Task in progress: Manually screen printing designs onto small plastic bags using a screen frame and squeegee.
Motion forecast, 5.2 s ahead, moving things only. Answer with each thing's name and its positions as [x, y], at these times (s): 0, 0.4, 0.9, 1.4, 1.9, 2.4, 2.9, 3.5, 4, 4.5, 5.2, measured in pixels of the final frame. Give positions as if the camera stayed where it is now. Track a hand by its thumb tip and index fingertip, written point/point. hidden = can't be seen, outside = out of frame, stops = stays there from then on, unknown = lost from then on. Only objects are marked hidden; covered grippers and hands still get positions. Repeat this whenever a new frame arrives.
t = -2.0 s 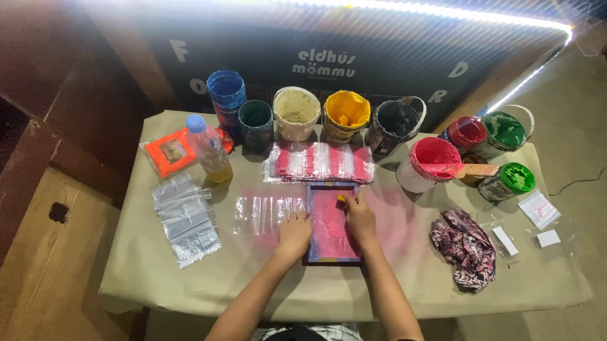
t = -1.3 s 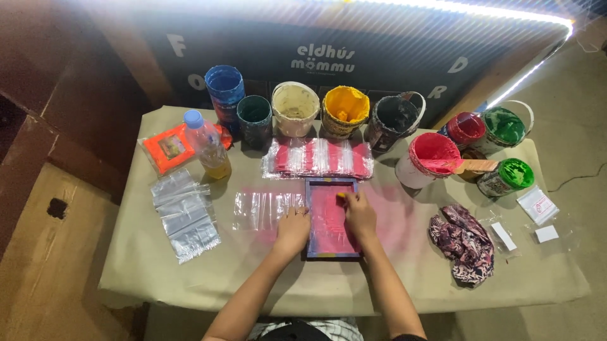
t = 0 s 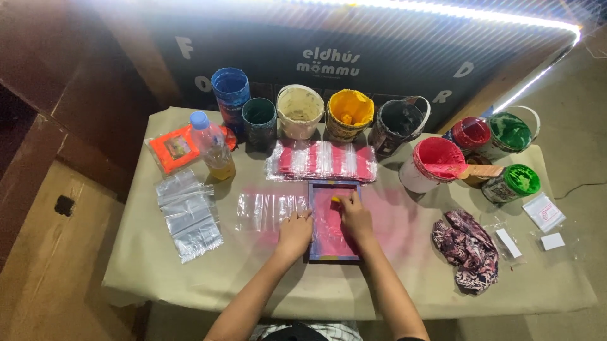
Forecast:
small yellow squeegee: [337, 200] [339, 225] [330, 196] [341, 222] [343, 199] [340, 224] [341, 193] [338, 217] [337, 203] [343, 206] [338, 225]
left hand: [310, 240]/[310, 221] [312, 238]/[312, 220] [310, 230]/[312, 221] [311, 234]/[312, 221] [312, 241]/[311, 220] [312, 242]/[311, 218] [311, 241]/[311, 219] [311, 240]/[311, 218] [310, 241]/[310, 219] [311, 241]/[310, 220] [311, 227]/[311, 220]
right hand: [338, 206]/[335, 199] [342, 230]/[339, 225] [333, 199]/[333, 199] [344, 225]/[343, 222] [345, 204]/[343, 199] [345, 231]/[341, 225] [345, 200]/[341, 194] [344, 225]/[339, 218] [341, 209]/[336, 203] [348, 215]/[345, 211] [346, 233]/[338, 225]

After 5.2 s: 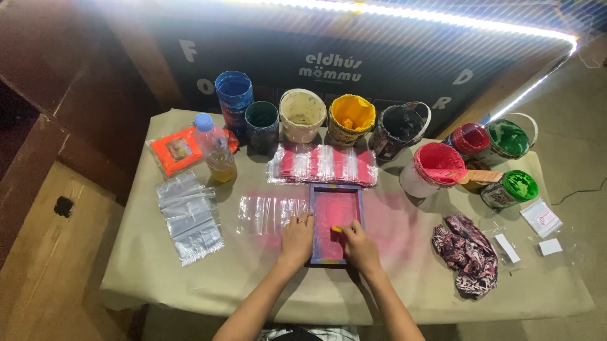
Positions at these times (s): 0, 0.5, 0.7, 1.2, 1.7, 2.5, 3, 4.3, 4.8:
small yellow squeegee: [338, 229] [340, 202] [337, 220] [349, 195] [338, 225] [340, 230] [343, 194] [332, 230] [346, 197]
right hand: [346, 238]/[338, 230] [343, 208]/[341, 205] [343, 227]/[337, 220] [353, 201]/[351, 196] [344, 232]/[338, 226] [347, 239]/[341, 230] [348, 201]/[345, 194] [341, 237]/[333, 229] [351, 205]/[348, 198]

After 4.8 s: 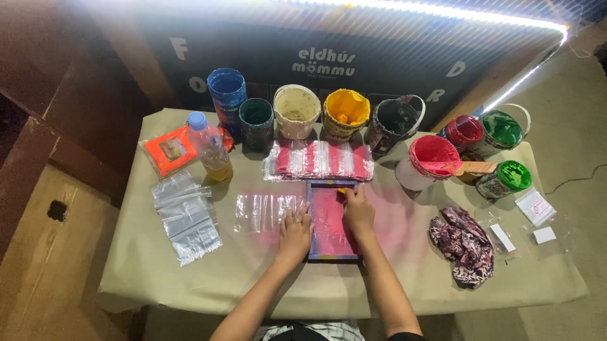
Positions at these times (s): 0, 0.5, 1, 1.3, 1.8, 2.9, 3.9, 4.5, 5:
small yellow squeegee: [342, 191] [338, 228] [338, 190] [336, 220] [334, 199] [323, 208] [336, 216] [342, 196] [327, 229]
right hand: [347, 200]/[344, 193] [346, 236]/[341, 228] [345, 199]/[341, 191] [343, 229]/[336, 220] [340, 205]/[337, 201] [328, 215]/[324, 207] [341, 224]/[336, 218] [347, 204]/[343, 197] [333, 234]/[329, 227]

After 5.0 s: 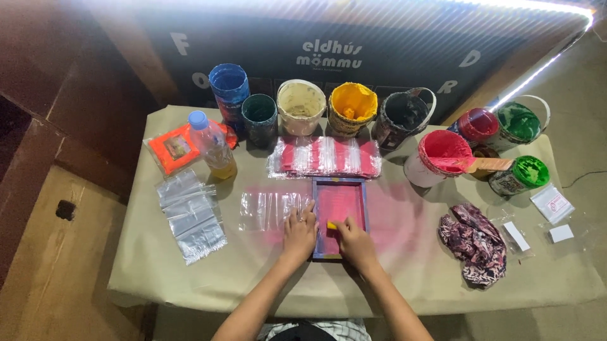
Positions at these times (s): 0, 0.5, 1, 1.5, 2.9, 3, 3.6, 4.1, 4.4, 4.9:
small yellow squeegee: [332, 226] [348, 193] [340, 228] [347, 191] [350, 209] [350, 203] [341, 213] [336, 221] [341, 207] [338, 217]
left hand: [318, 223]/[311, 221] [317, 224]/[311, 219] [318, 223]/[311, 219] [318, 224]/[312, 220] [318, 223]/[312, 220] [318, 223]/[312, 220] [318, 222]/[314, 216] [321, 231]/[315, 214] [319, 244]/[314, 214] [318, 248]/[315, 213]
right hand: [338, 232]/[334, 225] [353, 198]/[350, 189] [350, 236]/[343, 228] [354, 195]/[350, 188] [357, 214]/[355, 213] [357, 207]/[355, 204] [351, 214]/[347, 210] [347, 223]/[345, 219] [349, 208]/[349, 206] [348, 220]/[343, 214]

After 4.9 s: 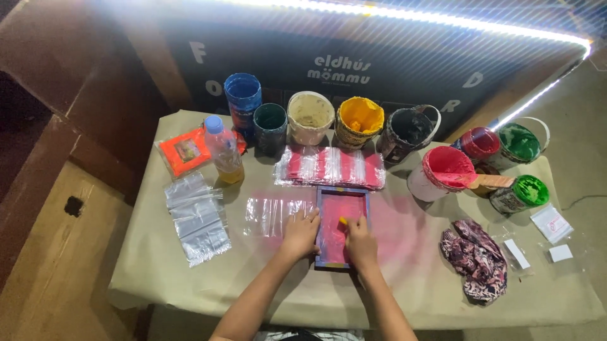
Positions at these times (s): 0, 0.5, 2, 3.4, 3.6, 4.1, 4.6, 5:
small yellow squeegee: [343, 222] [350, 203] [343, 191] [319, 187] stops
blue screen printing frame with pink mesh: [342, 227] [342, 227] [341, 227] [345, 226] [360, 225] [391, 235] [363, 229] [321, 223]
left hand: [319, 254]/[317, 219] [317, 255]/[317, 221] [313, 252]/[313, 219] [305, 231]/[313, 218] [305, 232]/[312, 218] [306, 232]/[309, 217] [290, 226]/[293, 214] [284, 223]/[287, 212]
right hand: [349, 229]/[345, 223] [354, 207]/[352, 205] [346, 190]/[345, 181] [368, 225]/[371, 222] [384, 225]/[387, 223] [416, 237]/[422, 234] [388, 229]/[392, 224] [343, 221]/[348, 215]

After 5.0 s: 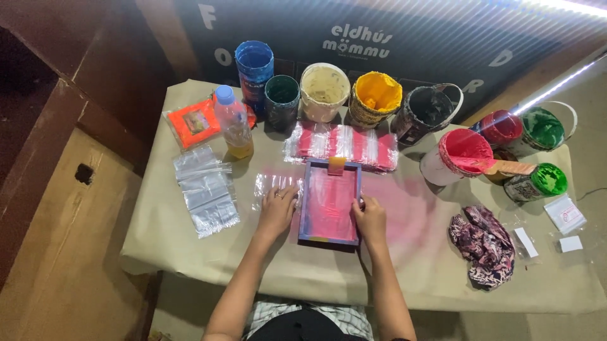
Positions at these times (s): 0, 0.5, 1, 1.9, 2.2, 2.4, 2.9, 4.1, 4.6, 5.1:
small yellow squeegee: [336, 166] [336, 166] [336, 166] [336, 166] [336, 166] [336, 166] [336, 166] [328, 221] [333, 180] [335, 211]
left hand: [294, 201]/[298, 190] [298, 204]/[303, 192] [298, 204]/[303, 192] [297, 204]/[303, 192] [298, 204]/[303, 192] [298, 204]/[304, 192] [298, 205]/[303, 193] [301, 226]/[304, 192] stops
right hand: [354, 201]/[359, 196] [348, 201]/[353, 195] [348, 202]/[353, 196] [347, 202]/[353, 196] [347, 202]/[352, 197] [347, 201]/[353, 196] [347, 202]/[354, 194] [338, 227]/[328, 218] [331, 185]/[332, 180] [339, 216]/[336, 210]

